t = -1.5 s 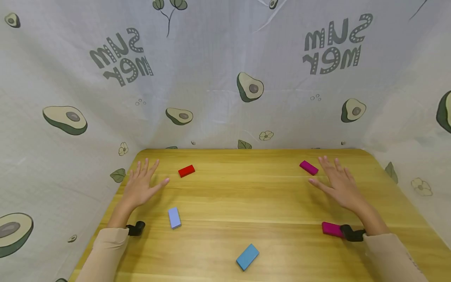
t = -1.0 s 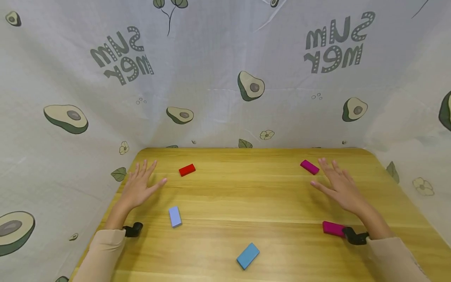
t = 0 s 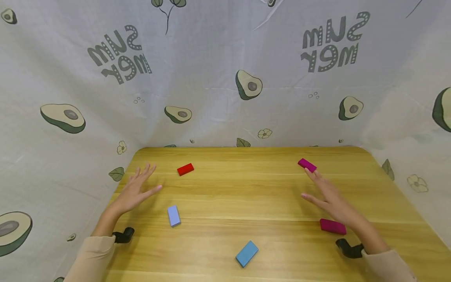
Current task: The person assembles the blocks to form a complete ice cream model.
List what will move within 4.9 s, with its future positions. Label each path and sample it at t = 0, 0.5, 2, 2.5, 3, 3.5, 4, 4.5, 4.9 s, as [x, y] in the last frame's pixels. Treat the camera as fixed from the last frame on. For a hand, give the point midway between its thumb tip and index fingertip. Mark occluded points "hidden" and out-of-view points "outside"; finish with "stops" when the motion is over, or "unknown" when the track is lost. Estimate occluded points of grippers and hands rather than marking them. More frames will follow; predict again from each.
left hand: [164, 176] [167, 182] [176, 200] [179, 205] stops
right hand: [314, 182] [307, 188] [283, 213] [274, 227] [265, 235] [259, 237] [256, 244] [255, 246] [254, 247]

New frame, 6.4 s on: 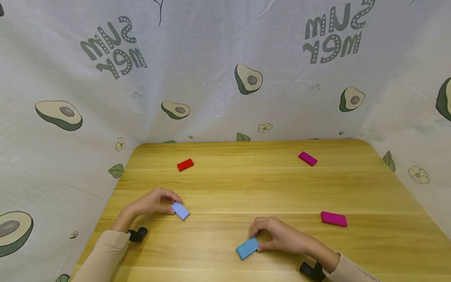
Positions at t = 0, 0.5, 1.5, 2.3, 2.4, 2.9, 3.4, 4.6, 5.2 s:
lavender block: [180, 211] [182, 210] [187, 212] [191, 214] [192, 214] [195, 215] [199, 215] [211, 215] [220, 214]
blue block: [247, 248] [248, 248] [248, 246] [249, 246] [250, 245] [250, 246] [254, 246] [253, 242] [253, 238]
left hand: [185, 210] [187, 210] [192, 212] [197, 213] [197, 214] [200, 215] [203, 216] [216, 218] [224, 217]

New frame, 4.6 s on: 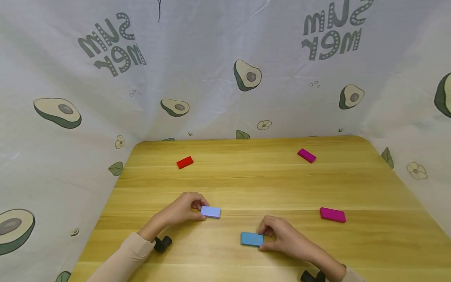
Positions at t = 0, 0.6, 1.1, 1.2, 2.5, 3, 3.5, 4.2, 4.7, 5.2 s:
lavender block: [210, 212] [219, 211] [223, 211] [224, 210] [237, 208] [239, 207] stops
blue block: [252, 239] [251, 235] [250, 232] [250, 232] [249, 225] [249, 223] [248, 223] [245, 222] stops
left hand: [215, 215] [223, 214] [228, 214] [229, 214] [241, 212] stops
right hand: [267, 245] [266, 242] [265, 239] [264, 238] [262, 234] [262, 233] [260, 234] [255, 233] stops

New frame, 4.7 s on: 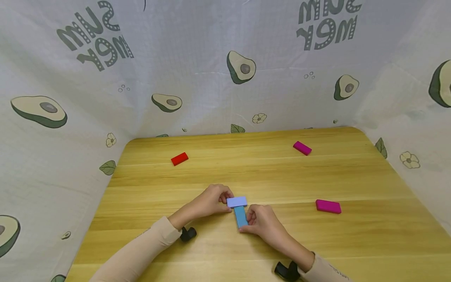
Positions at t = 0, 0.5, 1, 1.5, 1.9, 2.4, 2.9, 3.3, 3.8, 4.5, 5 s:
right hand: [252, 229] [253, 228] [252, 229] [252, 229] [252, 231] [258, 229] [273, 219] [291, 203] [324, 187] [339, 195] [341, 202]

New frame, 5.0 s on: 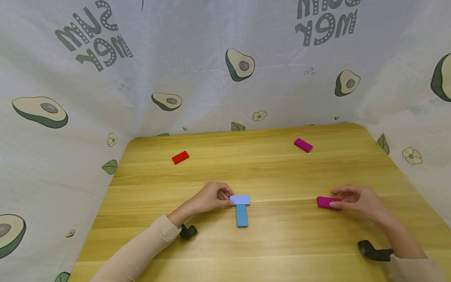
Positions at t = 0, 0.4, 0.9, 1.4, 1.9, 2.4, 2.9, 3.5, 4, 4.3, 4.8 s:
magenta block: [328, 203] [329, 203] [329, 203] [328, 201] [323, 199] [320, 198] [317, 196] [304, 193] [295, 192] [288, 192] [279, 190]
right hand: [342, 199] [344, 203] [345, 206] [343, 205] [338, 202] [335, 201] [332, 199] [318, 196] [308, 195] [301, 194] [292, 193]

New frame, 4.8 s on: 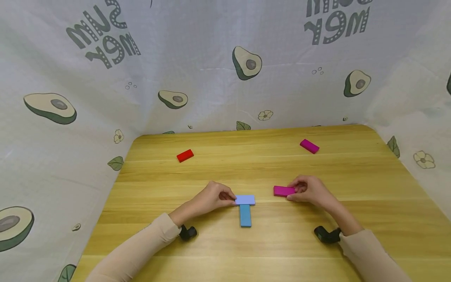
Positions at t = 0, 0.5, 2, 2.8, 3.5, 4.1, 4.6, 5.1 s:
magenta block: [285, 191] [282, 191] [264, 193] [263, 191] [258, 191] [256, 191] [254, 191] [250, 191]
right hand: [298, 194] [296, 194] [277, 195] [275, 193] [271, 193] [270, 193] [268, 193] [265, 191]

